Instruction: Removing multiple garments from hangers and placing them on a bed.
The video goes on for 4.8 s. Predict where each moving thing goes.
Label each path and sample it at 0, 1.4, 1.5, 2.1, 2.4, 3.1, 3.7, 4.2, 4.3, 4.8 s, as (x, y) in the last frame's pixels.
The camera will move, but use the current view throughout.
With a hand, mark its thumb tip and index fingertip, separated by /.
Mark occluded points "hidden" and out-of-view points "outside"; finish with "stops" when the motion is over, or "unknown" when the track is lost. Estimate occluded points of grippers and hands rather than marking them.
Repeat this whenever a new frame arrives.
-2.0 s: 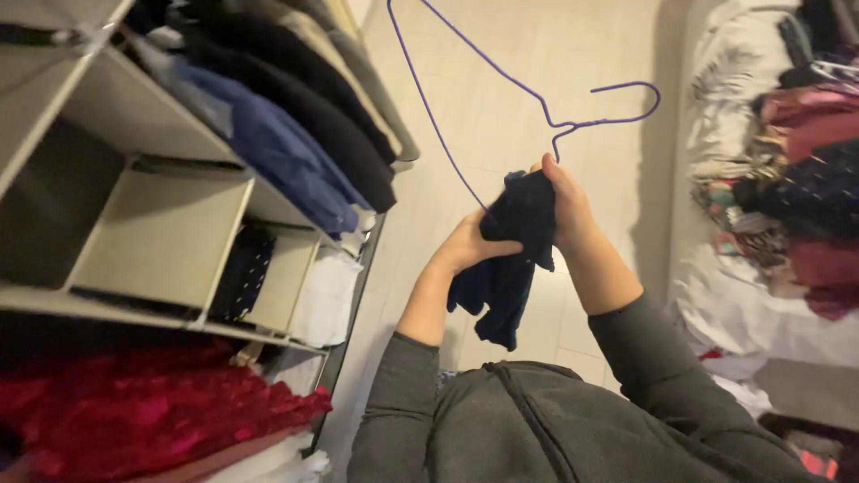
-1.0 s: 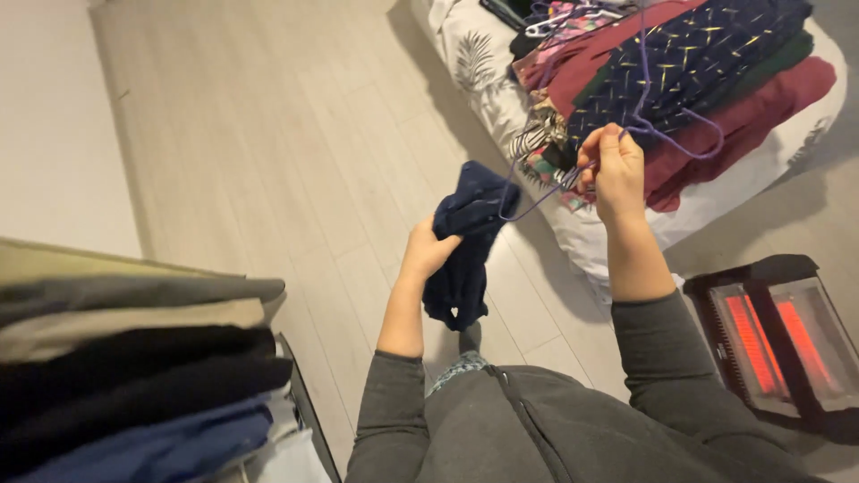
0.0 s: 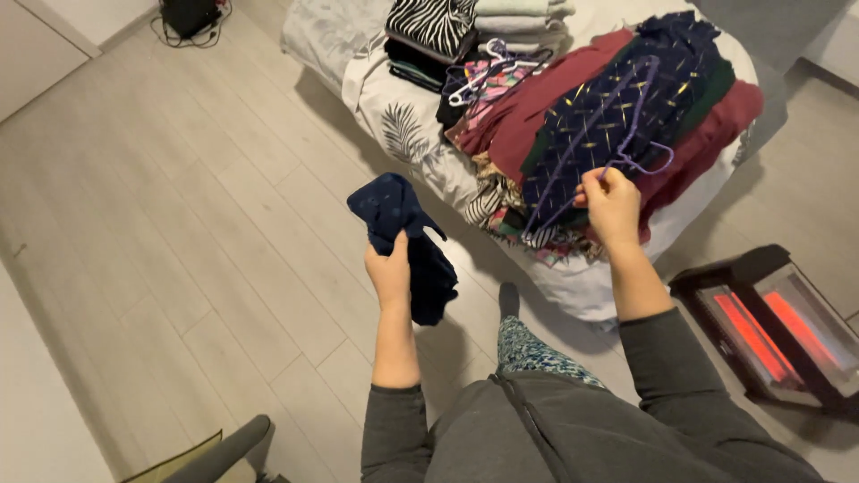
navy dotted garment: (407, 244) (508, 26) (538, 13) (613, 94) (606, 72) (606, 72) (606, 72) hidden hidden hidden
purple wire hanger: (601, 150) outside outside outside outside hidden hidden hidden hidden hidden
left hand: (406, 229)/(395, 221) (531, 28)/(522, 21) (556, 20)/(545, 10) (527, 37)/(528, 28) (492, 57)/(491, 49) (389, 176)/(384, 167) (336, 421)/(307, 414) outside outside outside
right hand: (584, 176)/(582, 182) (520, 85)/(527, 73) (544, 56)/(542, 44) (695, 72)/(713, 72) (669, 62)/(686, 45) (476, 95)/(468, 84) (365, 264)/(350, 252) (304, 433)/(280, 428) (292, 461)/(266, 459) outside

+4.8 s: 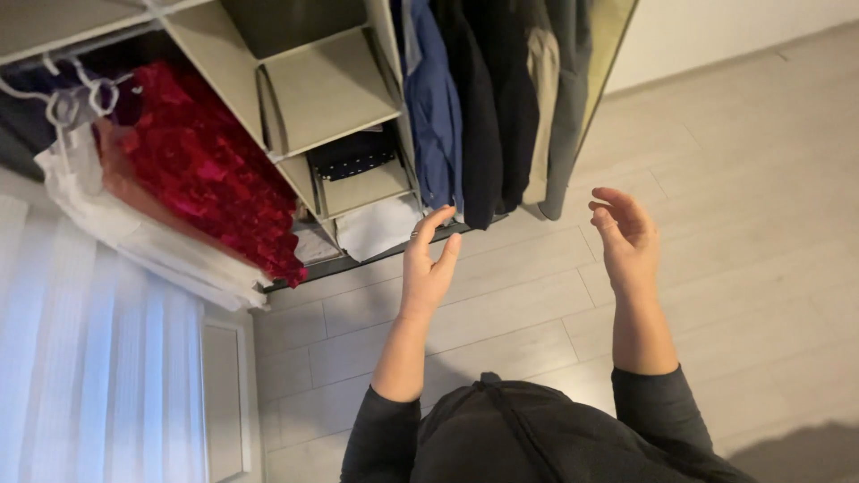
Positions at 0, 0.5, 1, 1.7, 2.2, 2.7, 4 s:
red floral garment: (215, 174) (215, 174) (215, 174) (215, 174) (215, 174) (215, 174) (223, 159)
purple wire hanger: hidden hidden hidden hidden (98, 87) (98, 87) (125, 79)
left hand: (456, 234)/(452, 209) (388, 254)/(377, 233) (251, 274)/(239, 257) (135, 283)/(132, 269) (98, 221)/(97, 210) (93, 193)/(94, 183) (75, 145)/(76, 135)
right hand: (595, 209)/(601, 190) (508, 188)/(505, 173) (368, 203)/(364, 190) (216, 221)/(213, 215) (155, 148)/(156, 147) (148, 135)/(151, 130) (179, 105)/(176, 104)

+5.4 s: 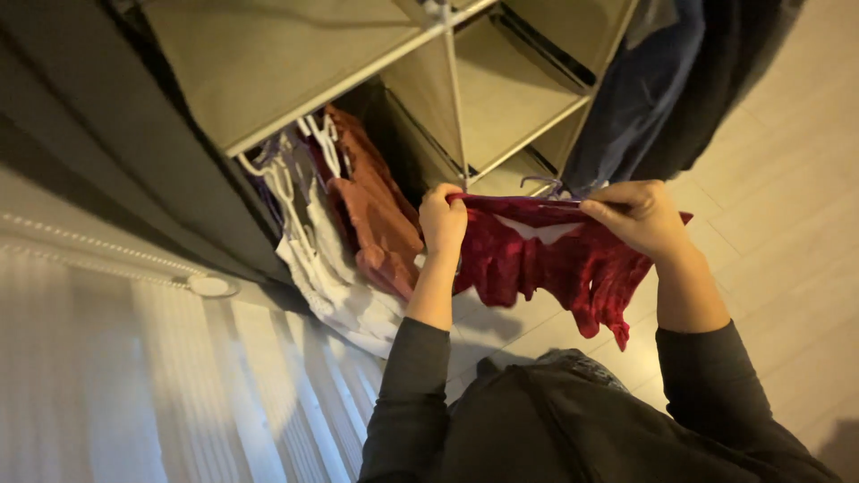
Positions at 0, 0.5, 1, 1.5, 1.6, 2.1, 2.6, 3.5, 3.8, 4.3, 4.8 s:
red floral garment: (550, 262) (606, 280) (641, 301) (802, 364) (816, 369) outside outside outside outside outside outside
purple wire hanger: (550, 201) (689, 239) outside outside outside outside outside outside hidden outside outside
left hand: (456, 199)/(460, 195) (540, 220)/(546, 208) (692, 268)/(700, 258) outside outside outside outside outside outside outside outside
right hand: (585, 207)/(587, 205) (689, 236)/(692, 239) outside (828, 393)/outside outside outside outside outside unknown

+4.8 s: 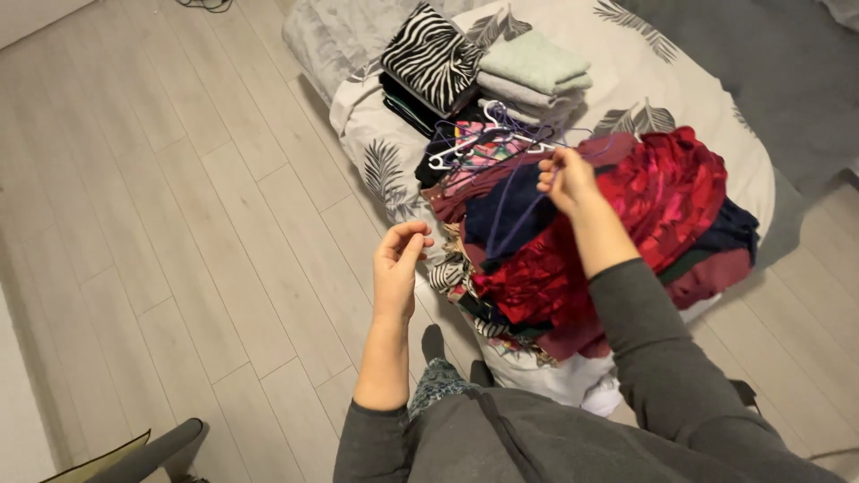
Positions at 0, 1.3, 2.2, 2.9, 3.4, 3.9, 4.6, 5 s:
purple wire hanger: (530, 181) (487, 158) hidden hidden hidden hidden hidden hidden
left hand: (420, 234)/(423, 224) (333, 296)/(332, 284) outside outside outside outside outside outside
right hand: (555, 147)/(553, 157) (472, 217)/(457, 197) (347, 371)/(315, 334) outside outside outside outside outside

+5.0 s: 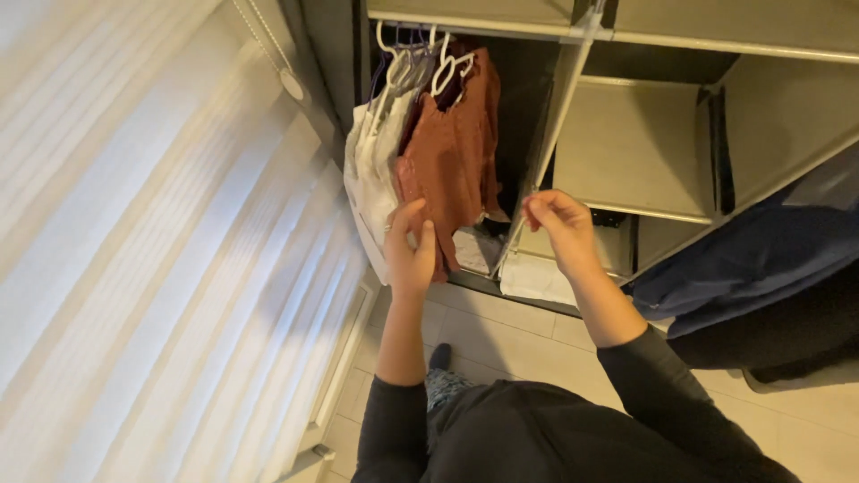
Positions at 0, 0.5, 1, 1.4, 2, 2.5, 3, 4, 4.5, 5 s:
rust-colored blouse: (450, 161) (458, 168) (451, 190) (465, 212) (528, 278) (610, 387) outside outside outside outside
white plastic hanger: (447, 72) (447, 72) (463, 76) (495, 109) (532, 204) (673, 365) outside outside outside outside
left hand: (428, 221)/(422, 201) (430, 166)/(416, 142) (446, 125)/(441, 120) (445, 136)/(445, 135) (500, 187)/(488, 143) (597, 281)/(607, 276) (696, 432)/(713, 444) outside outside outside
right hand: (530, 202)/(527, 200) (453, 131)/(454, 120) (436, 80)/(434, 85) (476, 124)/(475, 131) (550, 249)/(548, 250) (699, 410)/(702, 417) outside outside outside outside

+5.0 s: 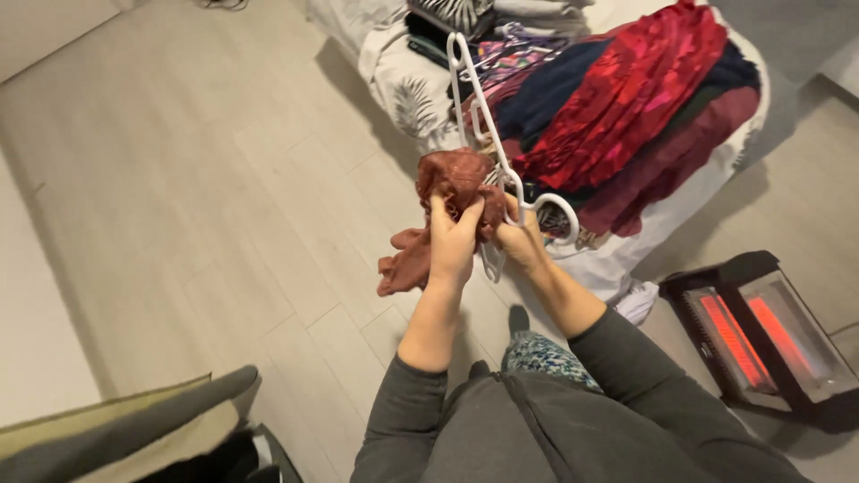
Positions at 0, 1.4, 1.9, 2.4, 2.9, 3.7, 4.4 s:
rust-colored blouse: (446, 208) (637, 116) (637, 116) (637, 116) (637, 116) hidden hidden
white plastic hanger: (489, 154) (565, 45) (534, 58) (524, 53) (524, 53) hidden hidden
left hand: (473, 194)/(456, 180) (458, 97)/(457, 95) (412, 145)/(410, 144) (394, 155)/(390, 152) (349, 252)/(332, 243) (323, 477)/(294, 480) outside
right hand: (479, 228)/(482, 203) (552, 52)/(546, 49) (541, 61)/(537, 54) (478, 86)/(473, 72) (400, 148)/(391, 142) (328, 332)/(312, 330) (268, 474)/outside

